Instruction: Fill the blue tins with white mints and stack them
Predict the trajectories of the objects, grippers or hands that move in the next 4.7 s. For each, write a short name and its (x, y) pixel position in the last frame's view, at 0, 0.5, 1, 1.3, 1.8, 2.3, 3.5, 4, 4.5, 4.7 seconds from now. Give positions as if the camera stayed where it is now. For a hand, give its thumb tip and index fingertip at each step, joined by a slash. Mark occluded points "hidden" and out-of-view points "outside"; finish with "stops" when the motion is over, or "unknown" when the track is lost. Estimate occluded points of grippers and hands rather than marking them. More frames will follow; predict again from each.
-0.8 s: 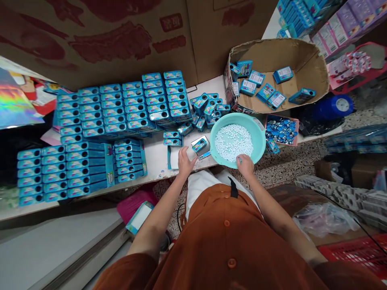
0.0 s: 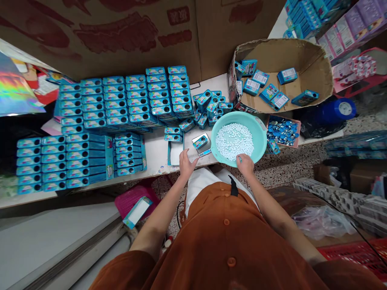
blue mint tin: (201, 143) (203, 140) (222, 142) (223, 141) (205, 139) (197, 144) (201, 141) (201, 141) (215, 137) (216, 138)
left hand: (198, 158)/(190, 148) (201, 147)/(197, 139) (218, 147)/(219, 138) (217, 147)/(219, 139) (206, 146)/(200, 141) (199, 148)/(192, 143) (196, 168)/(187, 159) (202, 154)/(191, 143) (211, 144)/(213, 135) (212, 146)/(214, 136)

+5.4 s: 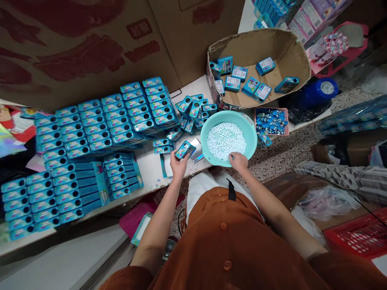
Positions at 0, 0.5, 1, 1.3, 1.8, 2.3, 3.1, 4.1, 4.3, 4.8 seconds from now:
blue mint tin: (184, 151) (191, 148) (192, 148) (192, 148) (190, 148) (203, 140) (181, 149) (186, 151) (188, 148) (190, 147)
left hand: (189, 153)/(180, 149) (193, 152)/(187, 146) (189, 166)/(179, 160) (188, 165)/(180, 160) (192, 156)/(182, 147) (199, 147)/(199, 138) (186, 153)/(178, 149) (191, 154)/(182, 152) (191, 152)/(184, 149) (192, 166)/(181, 158)

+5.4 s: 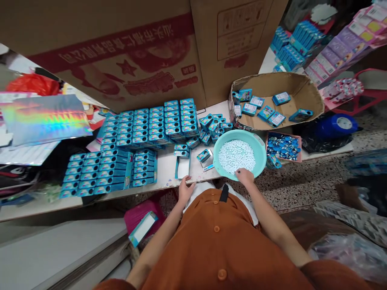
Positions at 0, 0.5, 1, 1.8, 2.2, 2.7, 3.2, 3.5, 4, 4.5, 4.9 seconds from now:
blue mint tin: (204, 155) (204, 155) (204, 155) (205, 154) (205, 153) (205, 153) (190, 158) (195, 159) (203, 155) stops
left hand: (194, 182)/(189, 176) (194, 177)/(192, 173) (195, 164)/(194, 160) (205, 160)/(203, 151) (205, 159)/(203, 152) (205, 158)/(202, 151) (192, 161)/(190, 155) (195, 162)/(194, 156) (201, 166)/(195, 154) (194, 173)/(190, 165) (193, 174)/(190, 166)
right hand: (236, 172)/(236, 174) (229, 172)/(228, 174) unknown

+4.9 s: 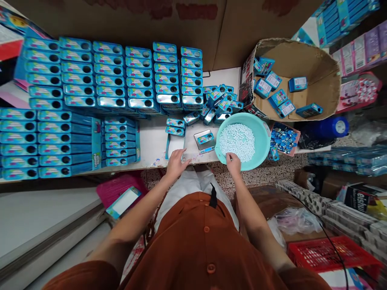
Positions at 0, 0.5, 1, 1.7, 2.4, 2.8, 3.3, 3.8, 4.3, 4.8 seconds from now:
blue mint tin: (205, 139) (208, 139) (177, 141) (174, 139) stops
blue mint tin: (192, 118) (192, 118) (192, 118) (192, 118) (208, 139) stops
left hand: (190, 159)/(187, 149) (204, 145)/(207, 137) (171, 146)/(179, 139) (192, 138)/(186, 120) (206, 144)/(206, 136) (203, 151)/(195, 137) (197, 171)/(190, 161) (200, 165)/(194, 155) (203, 153)/(195, 143) (197, 161)/(192, 153)
right hand: (228, 155)/(225, 155) (228, 155)/(226, 155) (227, 155)/(225, 156) (227, 155)/(224, 156) (227, 155)/(224, 157) (228, 155)/(224, 158) (228, 156)/(225, 159) (227, 156)/(225, 160) (225, 151)/(227, 149) (232, 142)/(230, 149)

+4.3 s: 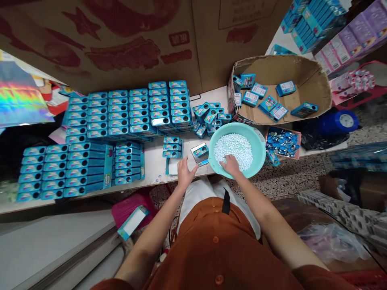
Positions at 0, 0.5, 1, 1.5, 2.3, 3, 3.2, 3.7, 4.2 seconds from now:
left hand: (197, 165)/(189, 156) (193, 173)/(187, 166) (188, 178)/(184, 171) (186, 182)/(182, 176) (187, 181)/(184, 176) (186, 181)/(183, 176) (185, 181)/(183, 176) (187, 180)/(184, 175) (203, 159)/(197, 149)
right hand: (222, 162)/(224, 159) (224, 151)/(224, 158) (217, 132)/(215, 140) (213, 131)/(210, 141) (213, 129)/(211, 140) (209, 132)/(206, 142) (211, 131)/(208, 141) (219, 132)/(216, 142) (225, 138)/(221, 146)

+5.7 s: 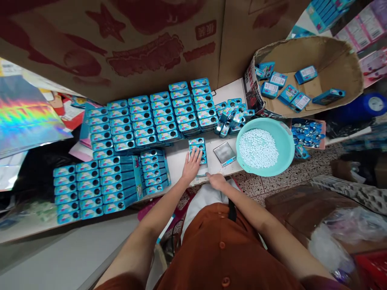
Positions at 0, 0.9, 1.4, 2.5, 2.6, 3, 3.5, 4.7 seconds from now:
blue mint tin: hidden (243, 123) (225, 153) stops
left hand: (200, 164)/(203, 152) (242, 130)/(238, 122) (227, 159)/(221, 154) (230, 183)/(225, 178) (229, 183)/(224, 178) (226, 183)/(222, 178) (222, 183)/(219, 179) (204, 186)/(202, 183)
right hand: (211, 180)/(206, 174) (262, 167)/(256, 167) (253, 149)/(250, 148) (255, 145)/(250, 149) (257, 146)/(252, 149) (257, 143)/(259, 149) (247, 133)/(247, 141) (241, 129)/(234, 141)

